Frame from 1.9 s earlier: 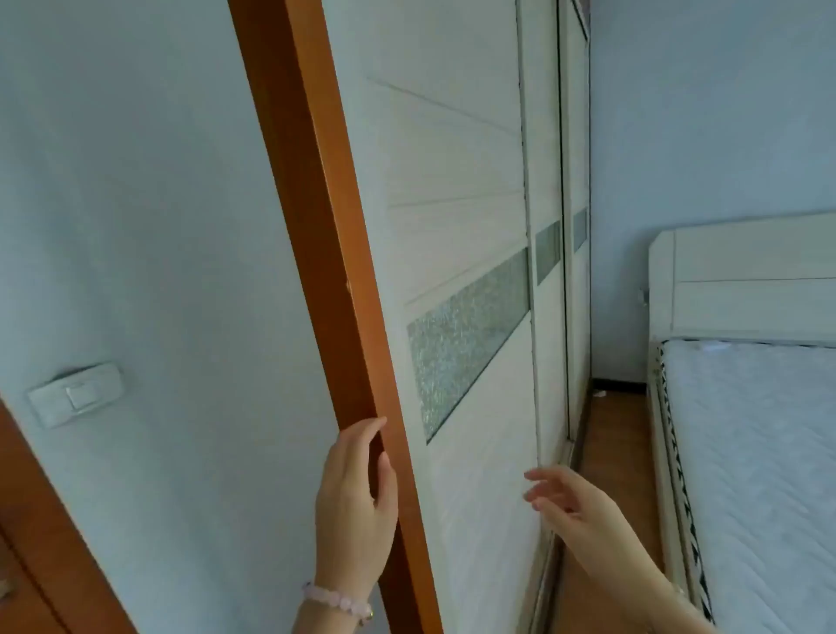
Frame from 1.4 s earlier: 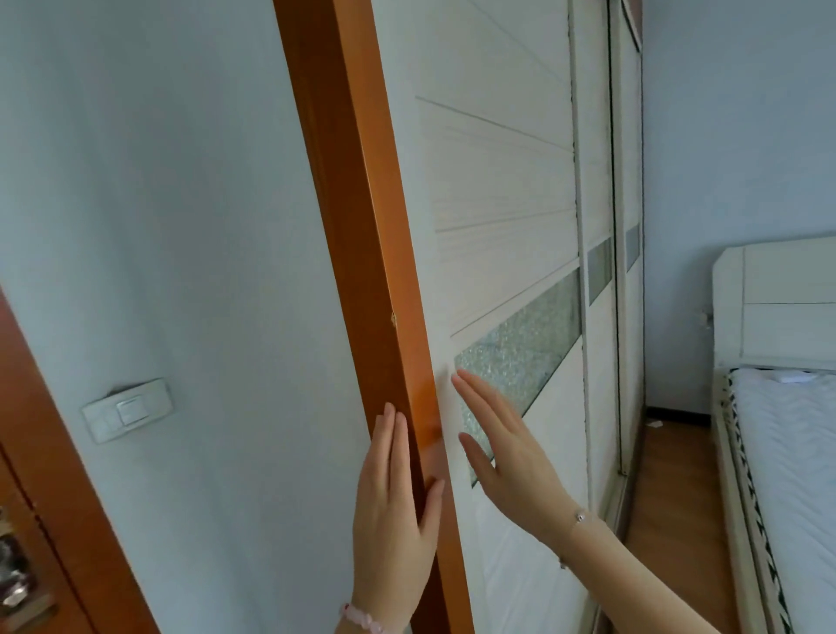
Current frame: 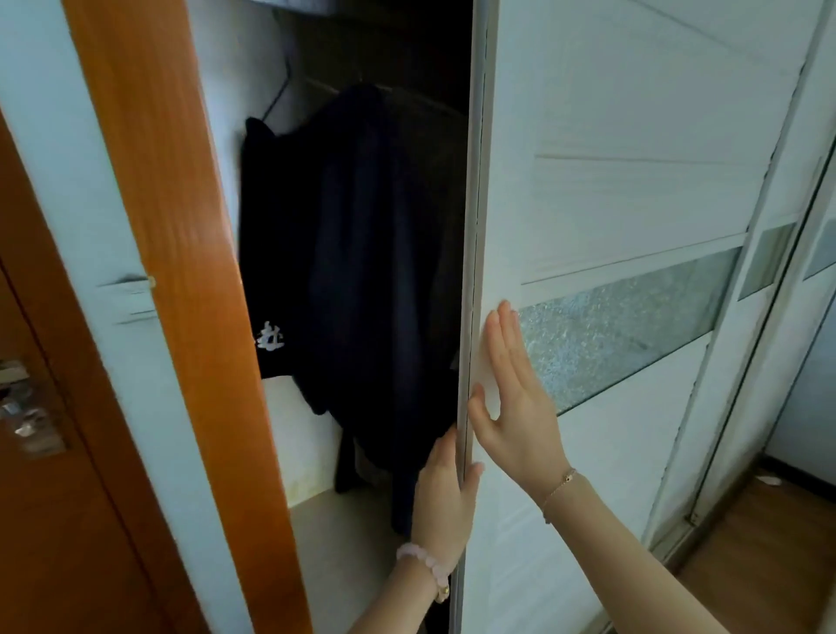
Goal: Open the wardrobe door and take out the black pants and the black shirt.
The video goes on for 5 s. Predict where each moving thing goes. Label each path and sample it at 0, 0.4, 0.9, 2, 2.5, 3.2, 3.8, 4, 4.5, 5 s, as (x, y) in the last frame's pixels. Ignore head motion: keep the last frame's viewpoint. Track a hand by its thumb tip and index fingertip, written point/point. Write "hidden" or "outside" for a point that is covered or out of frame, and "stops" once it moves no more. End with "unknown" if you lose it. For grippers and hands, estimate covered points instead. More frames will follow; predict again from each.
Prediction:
white sliding wardrobe door: (607, 301) (654, 259) (699, 251) (751, 229) (775, 197) (775, 197) hidden hidden hidden hidden
black drawstring pants on a purple hanger: hidden (508, 248) (508, 248) (508, 248) (508, 248) (448, 247) (422, 230) (419, 224) (416, 210) (441, 325)
black Li-Ning shirt on a blue hanger: hidden hidden (553, 251) (553, 251) (553, 251) (501, 238) (500, 214) (500, 209) (487, 224) (512, 308)
left hand: (483, 460)/(463, 412) (540, 433)/(525, 396) (609, 396)/(599, 370) (677, 357)/(658, 340) (660, 346)/(662, 330) (504, 140)/(500, 136) (455, 143)/(469, 130) (457, 123)/(456, 117) (445, 80)/(474, 93) (479, 248)/(471, 225)
right hand: (478, 383)/(493, 309) (535, 350)/(565, 291) (609, 321)/(633, 273) (667, 300)/(693, 257) (681, 282)/(681, 251) (522, 126)/(509, 128) (527, 112)/(526, 103) (522, 97)/(523, 87) (502, 129)/(501, 124) (519, 236)/(510, 226)

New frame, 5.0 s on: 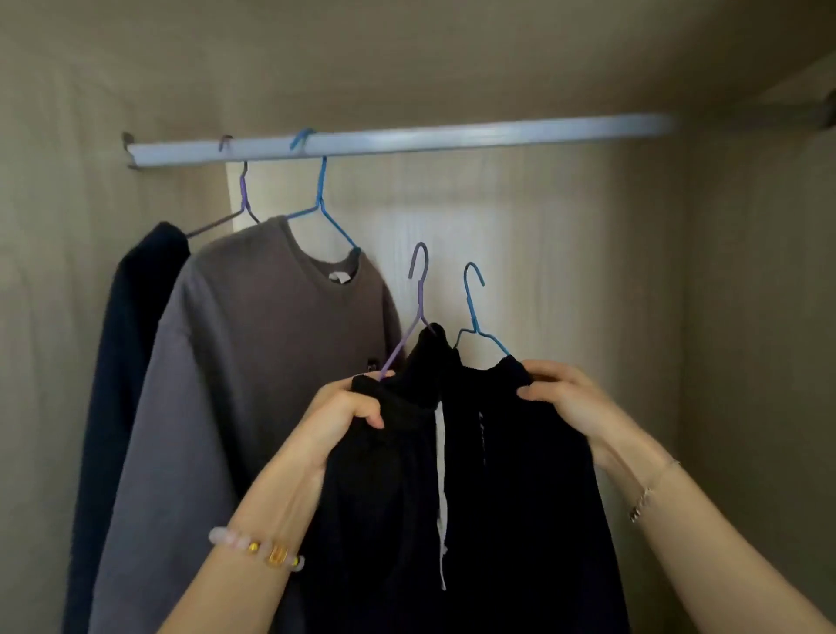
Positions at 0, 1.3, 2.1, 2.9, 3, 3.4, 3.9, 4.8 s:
black Li-Ning shirt on a blue hanger: (529, 510) outside hidden hidden hidden hidden hidden hidden

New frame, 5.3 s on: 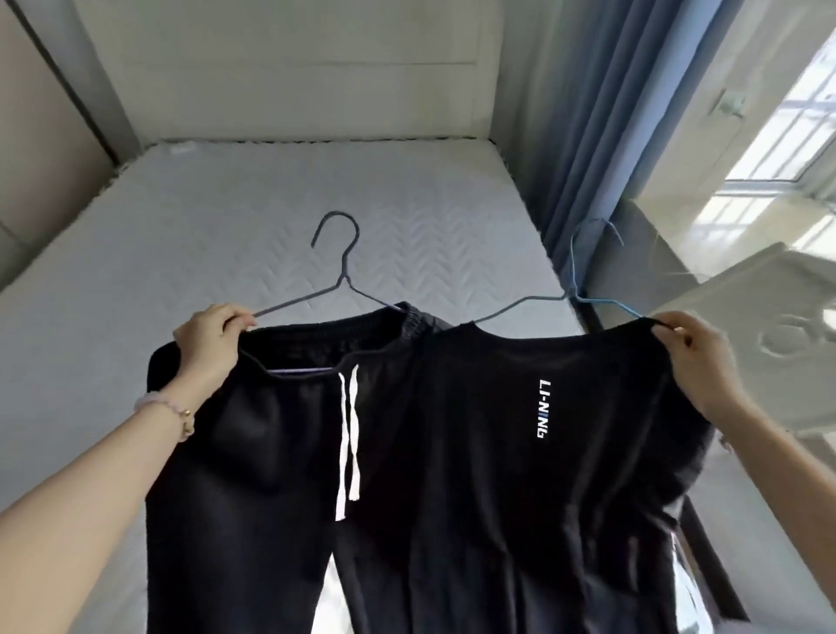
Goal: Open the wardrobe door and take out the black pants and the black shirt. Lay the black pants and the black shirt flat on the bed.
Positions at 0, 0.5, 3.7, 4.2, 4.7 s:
black drawstring pants on a purple hanger: (274, 484) (299, 418) hidden hidden hidden
black Li-Ning shirt on a blue hanger: (549, 484) (486, 402) hidden hidden hidden
left hand: (244, 315)/(254, 324) (274, 317)/(279, 323) unknown
right hand: (655, 330)/(643, 325) (531, 315)/(529, 314) unknown

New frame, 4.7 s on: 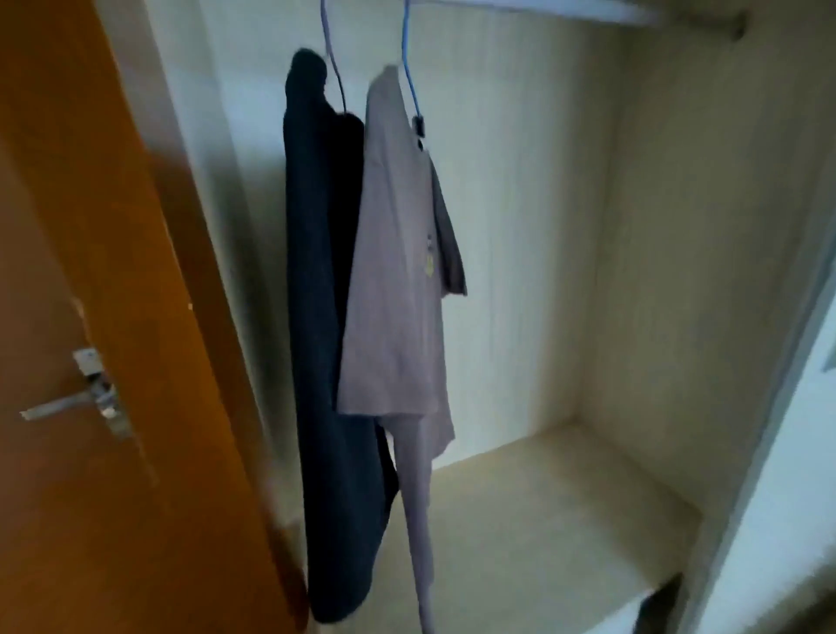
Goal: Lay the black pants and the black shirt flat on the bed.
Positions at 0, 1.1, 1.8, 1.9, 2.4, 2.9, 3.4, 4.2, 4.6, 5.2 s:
black shorts on a purple hanger: (327, 353) (323, 268) (324, 231) (329, 226) (323, 275) (393, 474) (435, 591) outside outside hidden
gray T-shirt on a blue hanger: (398, 301) (425, 290) (463, 221) (466, 215) (481, 243) (529, 436) (597, 546) outside hidden hidden

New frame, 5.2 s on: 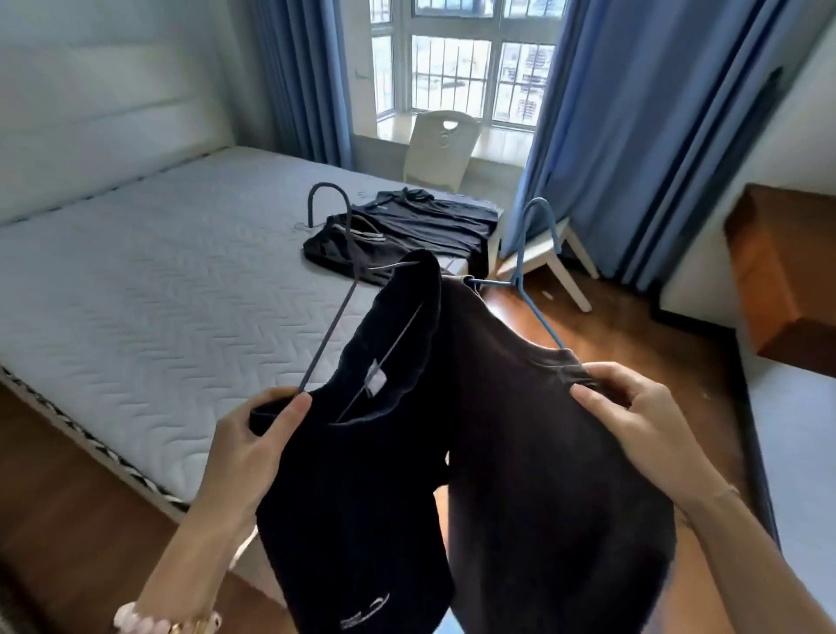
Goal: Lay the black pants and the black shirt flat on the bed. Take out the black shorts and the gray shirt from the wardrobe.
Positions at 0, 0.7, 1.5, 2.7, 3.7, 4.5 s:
black shorts on a purple hanger: (359, 484) (299, 326) (244, 324) (237, 391) stops
gray T-shirt on a blue hanger: (555, 484) (464, 278) (352, 283) (353, 320) stops
left hand: (311, 390)/(315, 388) (241, 302)/(226, 312) (136, 289)/(134, 297) (196, 410)/(186, 409) (203, 495)/(188, 511) (180, 533)/(183, 541)
right hand: (568, 386)/(560, 375) (435, 202)/(423, 199) (306, 195)/(304, 199) (294, 316)/(286, 318) (290, 420)/(301, 415) (276, 447)/(279, 449)

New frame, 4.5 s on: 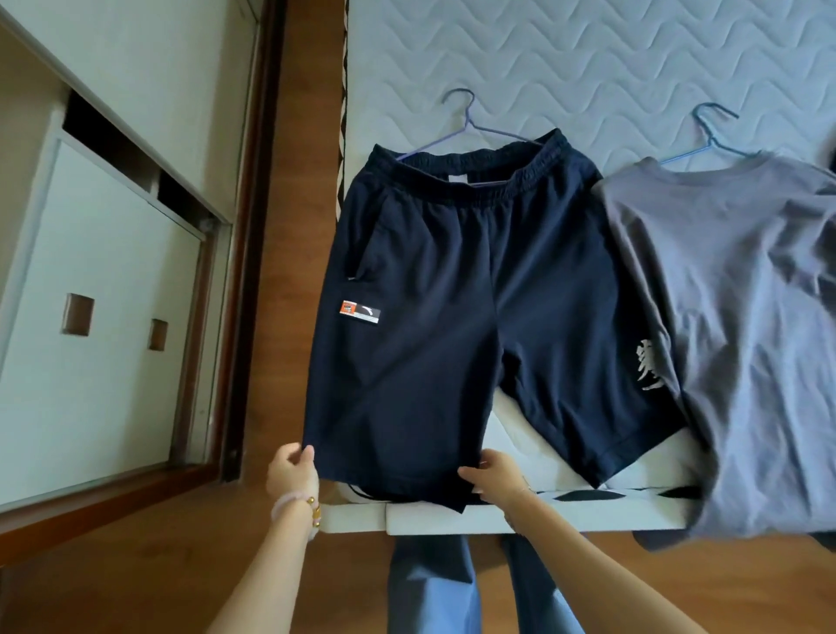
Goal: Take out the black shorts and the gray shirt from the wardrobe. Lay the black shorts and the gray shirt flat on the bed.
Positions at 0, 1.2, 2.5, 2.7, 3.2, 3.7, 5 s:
gray T-shirt on a blue hanger: (738, 340) (738, 340) (738, 340) (738, 340) (743, 332) (746, 333) (785, 354)
left hand: (305, 447)/(305, 448) (555, 446)/(556, 447) (613, 418)/(616, 413) (640, 365)/(637, 358) (680, 321)/(667, 311) (709, 348)/(701, 325) (713, 291)/(696, 285)
right hand: (464, 471)/(466, 465) (676, 403)/(685, 404) (763, 376)/(749, 369) (758, 331)/(743, 323) (664, 231)/(664, 218) (674, 200)/(672, 188) (771, 209)/(763, 197)

